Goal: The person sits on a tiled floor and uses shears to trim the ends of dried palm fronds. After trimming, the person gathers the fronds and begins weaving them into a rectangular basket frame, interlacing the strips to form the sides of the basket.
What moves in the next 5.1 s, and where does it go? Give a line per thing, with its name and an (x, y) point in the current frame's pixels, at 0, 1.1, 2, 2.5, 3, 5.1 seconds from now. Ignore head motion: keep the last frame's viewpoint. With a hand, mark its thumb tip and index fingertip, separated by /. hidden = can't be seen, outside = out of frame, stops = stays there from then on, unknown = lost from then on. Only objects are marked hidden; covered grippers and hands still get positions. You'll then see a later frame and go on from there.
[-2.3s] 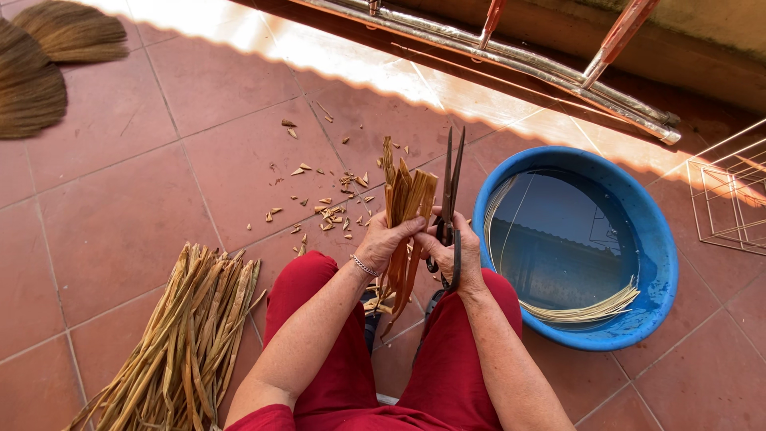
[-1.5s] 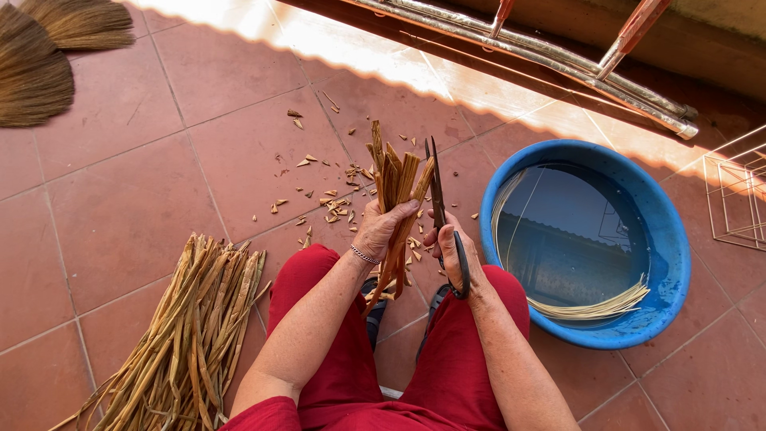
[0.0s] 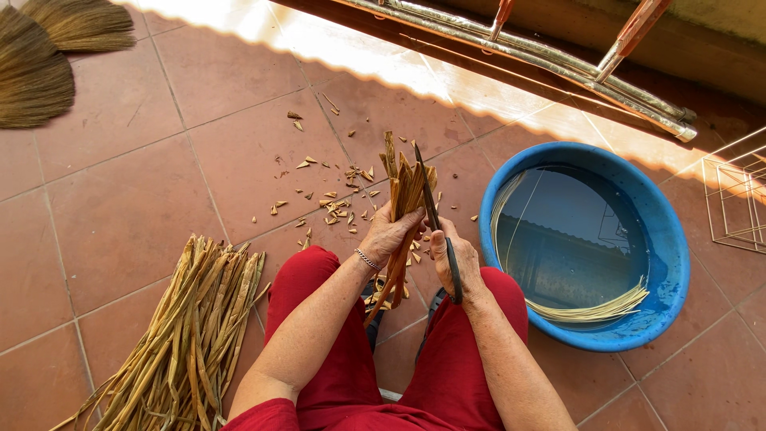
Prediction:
black metal shears: (437, 225) (472, 217) (470, 220) (493, 210) (445, 221) (470, 207)
small bunch of dried fronds: (402, 221) (400, 230) (417, 237) (414, 244) (398, 222) hidden
left hand: (420, 208)/(420, 209) (422, 228)/(420, 213) (430, 243)/(428, 218) (436, 244)/(439, 238) (412, 205)/(413, 202) unknown
right hand: (437, 231)/(430, 220) (453, 225)/(475, 197) (451, 242)/(472, 212) (465, 231)/(484, 205) (448, 233)/(445, 217) (488, 203)/(462, 207)

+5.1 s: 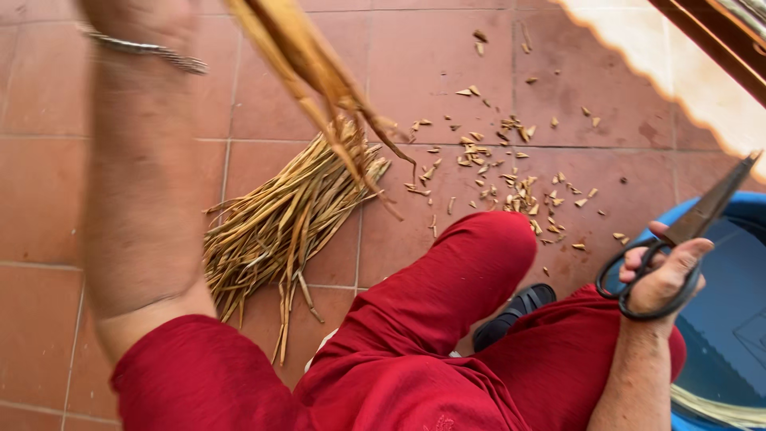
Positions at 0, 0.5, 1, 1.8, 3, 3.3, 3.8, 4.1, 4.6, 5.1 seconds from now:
black metal shears: (670, 239) (671, 230) (669, 206) (648, 146) (372, 152) (377, 160) (376, 144) (389, 86) (492, 9) outside
large bundle of dried fronds: (287, 215) (287, 215) (287, 215) (292, 199) (327, 209) (348, 222) (353, 206) (366, 122) (447, 58) (456, 59)
right hand: (711, 249)/(651, 233) (707, 232)/(654, 223) (698, 198)/(660, 210) (617, 153)/(634, 143) (348, 143)/(369, 149) (357, 147)/(373, 155) (361, 127)/(374, 137) (371, 79)/(392, 79) (450, 17)/(491, 9) outside

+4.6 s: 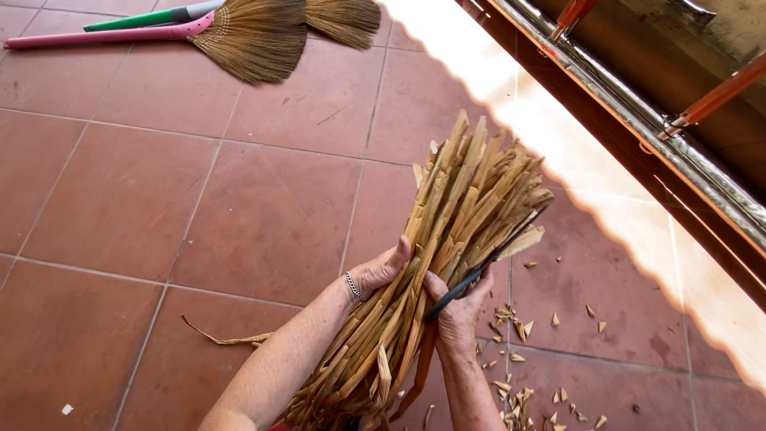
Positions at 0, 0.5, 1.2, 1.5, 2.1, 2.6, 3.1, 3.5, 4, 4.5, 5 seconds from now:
black metal shears: (481, 268) (501, 282) hidden hidden hidden hidden hidden hidden hidden hidden hidden
large bundle of dried fronds: (425, 263) (448, 271) hidden hidden hidden hidden hidden hidden hidden hidden hidden
left hand: (402, 244)/(433, 249) (442, 310)/(458, 276) unknown
right hand: (428, 276)/(480, 256) (449, 297)/(510, 265) unknown

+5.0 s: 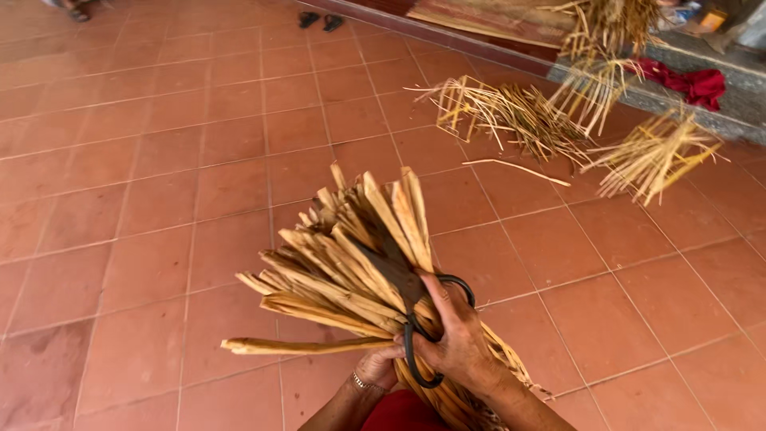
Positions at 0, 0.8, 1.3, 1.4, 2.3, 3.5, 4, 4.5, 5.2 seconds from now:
black metal shears: (410, 293) (401, 63) outside outside outside outside (459, 15) (460, 36) (442, 88)
large bundle of dried fronds: (377, 293) (383, 97) (378, 22) (378, 11) outside outside (475, 16) (476, 43) (469, 86)
left hand: (405, 345)/(417, 326) (390, 135)/(400, 144) (384, 46)/(393, 55) (385, 38)/(394, 45) (392, 2)/(399, 9) outside (467, 5)/(479, 20) (467, 35)/(471, 52) (454, 91)/(464, 101)
right hand: (399, 335)/(422, 270) (399, 84)/(410, 53) (389, 15)/outside (391, 6)/outside outside outside/(469, 6) (464, 15)/(468, 28) (461, 36)/(465, 47) (449, 89)/(446, 98)

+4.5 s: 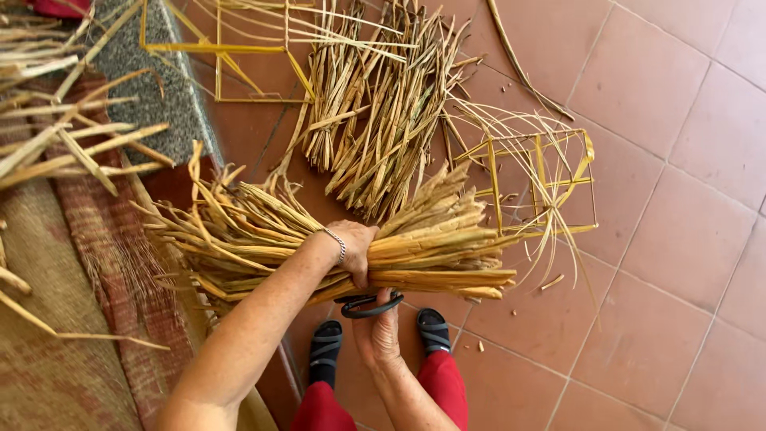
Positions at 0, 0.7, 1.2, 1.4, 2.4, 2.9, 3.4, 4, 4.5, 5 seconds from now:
black metal shears: (373, 303) (384, 283) (430, 299) (447, 313) outside outside outside hidden hidden hidden
large bundle of dried fronds: (347, 251) (326, 250) stops
rectangular yellow basket frame with strips: (533, 182) (533, 182) (533, 182) (533, 182) (479, 340) (470, 339) (452, 391) (443, 404) stops
left hand: (359, 289)/(373, 241) (362, 263)/(365, 228) (385, 251)/(384, 208) (482, 232)/(479, 207) outside (426, 366)/(437, 338) (413, 394)/(420, 386) (401, 367)/(412, 349) (414, 352)/(407, 342) (397, 339)/(389, 328)
right hand: (389, 290)/(376, 268) (386, 262)/(387, 263) (419, 305)/(437, 289) (437, 318)/(453, 307) outside outside outside outside outside (448, 398)/(453, 396)

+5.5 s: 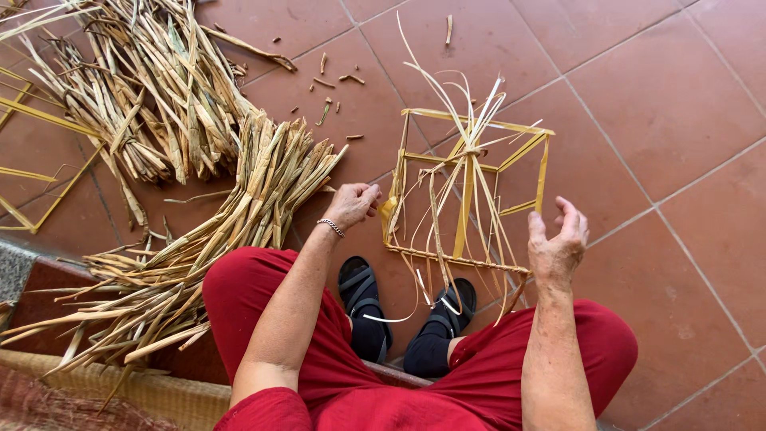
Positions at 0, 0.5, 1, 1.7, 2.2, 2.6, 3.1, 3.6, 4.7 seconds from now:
rectangular yellow basket frame with strips: (467, 192) (484, 172) (492, 158) (497, 163) stops
short frond tie strip: (470, 150) (470, 150) (470, 150) (496, 107) (497, 111) (496, 105) (499, 105) (482, 112) (186, 268)
left hand: (380, 184)/(381, 196) (394, 193)/(401, 194) (405, 196)/(409, 198) (491, 121)/(491, 119) (478, 121)/(476, 119) (486, 122)/(483, 123) (482, 123)/(484, 120) (477, 131)/(466, 129) (208, 237)/(202, 235)
right hand: (535, 214)/(557, 199) (559, 172)/(561, 163) (476, 190)/(482, 188) (491, 110)/(492, 112) (501, 112)/(501, 112) (495, 111)/(495, 111) (495, 109)/(497, 109) (533, 97)/(523, 102) (422, 219)/(444, 186)

